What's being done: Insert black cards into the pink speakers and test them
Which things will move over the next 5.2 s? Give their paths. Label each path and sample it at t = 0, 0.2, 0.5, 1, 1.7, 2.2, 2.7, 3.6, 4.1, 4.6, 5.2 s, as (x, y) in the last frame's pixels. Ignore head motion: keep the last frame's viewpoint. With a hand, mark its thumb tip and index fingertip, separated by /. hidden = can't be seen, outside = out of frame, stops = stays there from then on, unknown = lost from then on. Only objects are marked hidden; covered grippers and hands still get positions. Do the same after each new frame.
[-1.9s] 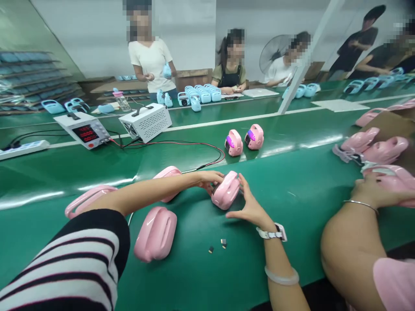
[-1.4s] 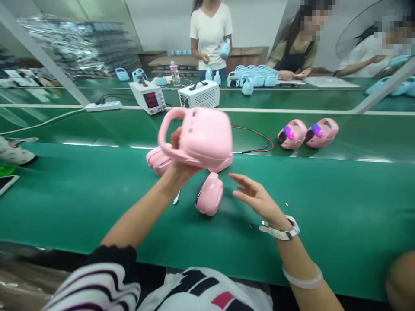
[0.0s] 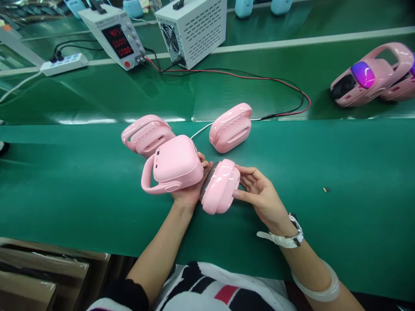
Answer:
pink speaker with handle: (174, 164) (180, 169) (183, 171) (164, 134) (353, 70) (348, 82) (352, 84) (365, 81) (374, 76) (377, 77) outside
pink speaker with handle: (219, 187) (223, 188) (226, 190) (220, 214) (222, 193) (224, 194) (225, 197) (221, 196) (227, 193) (224, 200) (215, 223)
left hand: (174, 158)/(188, 151) (176, 162)/(195, 156) (179, 163)/(198, 157) (181, 116)/(161, 102) (228, 174)/(237, 162) (229, 184)/(236, 164) (228, 185)/(233, 164) (206, 181)/(221, 167) (225, 198)/(227, 191) (222, 192)/(229, 203) (283, 135)/(254, 151)
right hand: (230, 194)/(237, 170) (233, 192)/(239, 170) (237, 193)/(242, 171) (224, 190)/(238, 132) (377, 43)/(372, 53) (366, 66)/(380, 59) (344, 83)/(360, 71) (346, 79)/(388, 68) (345, 83)/(385, 66) (379, 65)/(392, 57) (329, 71)/(302, 79)

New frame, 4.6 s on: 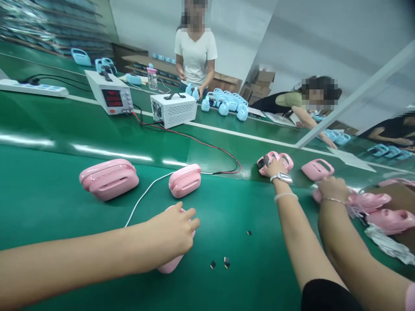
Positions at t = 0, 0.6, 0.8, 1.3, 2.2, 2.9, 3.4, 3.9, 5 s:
pink speaker with handle: (268, 163) (263, 173) stops
pink speaker with handle: (171, 246) (155, 247) (155, 247) (174, 239) (182, 230) (193, 240) (195, 239) (196, 241) (198, 246)
left hand: (170, 237)/(175, 249) (195, 194)/(185, 200) (214, 203)/(203, 211) (175, 236)/(185, 221) (182, 231)/(175, 201) (195, 244)/(191, 210) (197, 243)/(193, 212) (199, 242)/(193, 212) (202, 248)/(196, 214)
right hand: (267, 158)/(271, 156) (231, 163)/(226, 161) (189, 218)/(191, 232) (224, 263)/(241, 278) (166, 269)/(172, 284) (182, 272)/(194, 304) (187, 270)/(196, 302) (188, 270)/(191, 294) (193, 281)/(188, 293)

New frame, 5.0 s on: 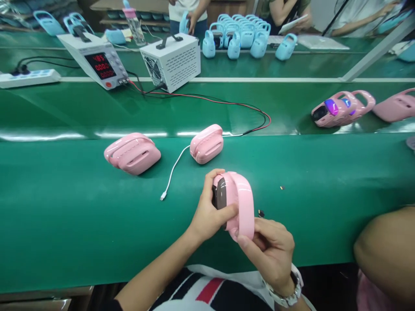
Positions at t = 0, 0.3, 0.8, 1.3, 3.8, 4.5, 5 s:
pink speaker with handle: (234, 204) (230, 205) (217, 207) (217, 210) (212, 190) (213, 195) (214, 198)
small black memory card: (282, 187) (282, 187) (271, 194) (228, 204) hidden hidden hidden
left hand: (237, 205)/(225, 176) (230, 201)/(224, 181) (213, 201)/(215, 187) (219, 209)/(212, 182) (209, 191)/(207, 166) unknown
right hand: (237, 233)/(233, 242) (288, 191)/(283, 187) (273, 193)/(275, 197) (232, 206)/(249, 209) (240, 176)/(242, 178) (239, 185)/(231, 180) (230, 188)/(230, 179)

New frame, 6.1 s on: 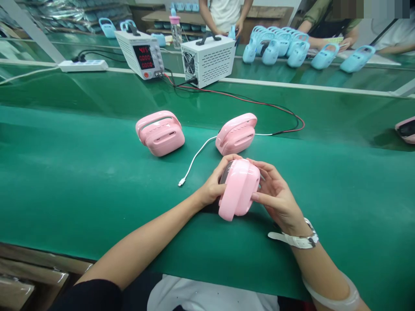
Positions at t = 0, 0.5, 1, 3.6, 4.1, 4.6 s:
pink speaker with handle: (239, 188) (240, 188) (239, 191) (234, 189) (236, 189) (233, 181)
right hand: (249, 194)/(254, 165) (249, 194)/(254, 166) (248, 195)/(253, 167) (247, 191)/(245, 159) (248, 188)/(247, 161) (247, 185)/(246, 181)

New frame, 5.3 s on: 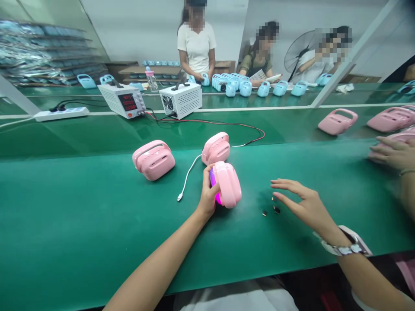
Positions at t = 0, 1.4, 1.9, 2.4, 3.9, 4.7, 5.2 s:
pink speaker with handle: (226, 185) (186, 173) (187, 173) (192, 175) (197, 176) (196, 174) (200, 176)
pink speaker with handle: (216, 148) (230, 185) (229, 184) (229, 185) (229, 185) (228, 184) (265, 134)
left hand: (223, 180)/(216, 167) (170, 166)/(179, 157) (175, 168)/(176, 160) (184, 168)/(185, 160) (198, 171)/(187, 160) (194, 171)/(184, 162) (202, 172)/(191, 159)
right hand: (274, 194)/(270, 189) (234, 202)/(233, 157) (229, 178)/(229, 161) (228, 176)/(232, 163) (228, 175)/(231, 162) (236, 177)/(239, 180) (268, 120)/(274, 128)

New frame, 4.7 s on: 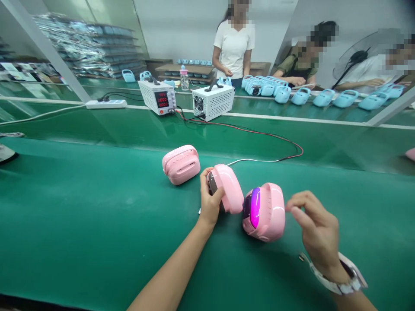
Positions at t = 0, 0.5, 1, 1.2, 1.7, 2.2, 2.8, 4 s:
pink speaker with handle: (225, 189) (229, 192) (228, 191) (234, 194) (250, 211) (252, 210) (247, 197) (368, 152)
pink speaker with handle: (264, 212) (315, 155) (329, 142) (350, 150) (350, 150) (350, 150) (350, 150) hidden
pink speaker with handle: (181, 164) (181, 164) (181, 164) (181, 164) (181, 164) (181, 164) (181, 164) (196, 178)
left hand: (225, 186)/(213, 171) (232, 188)/(220, 168) (233, 189)/(224, 168) (235, 195)/(229, 171) (256, 214)/(246, 184) (259, 214)/(248, 184) (251, 191)/(240, 180) (192, 168)/(191, 169)
right hand: (276, 206)/(278, 209) (322, 138)/(330, 150) (337, 129)/(348, 122) (301, 149)/(311, 136) (251, 225)/(256, 182) (253, 225)/(259, 183) (258, 206)/(254, 178) (344, 148)/(335, 151)

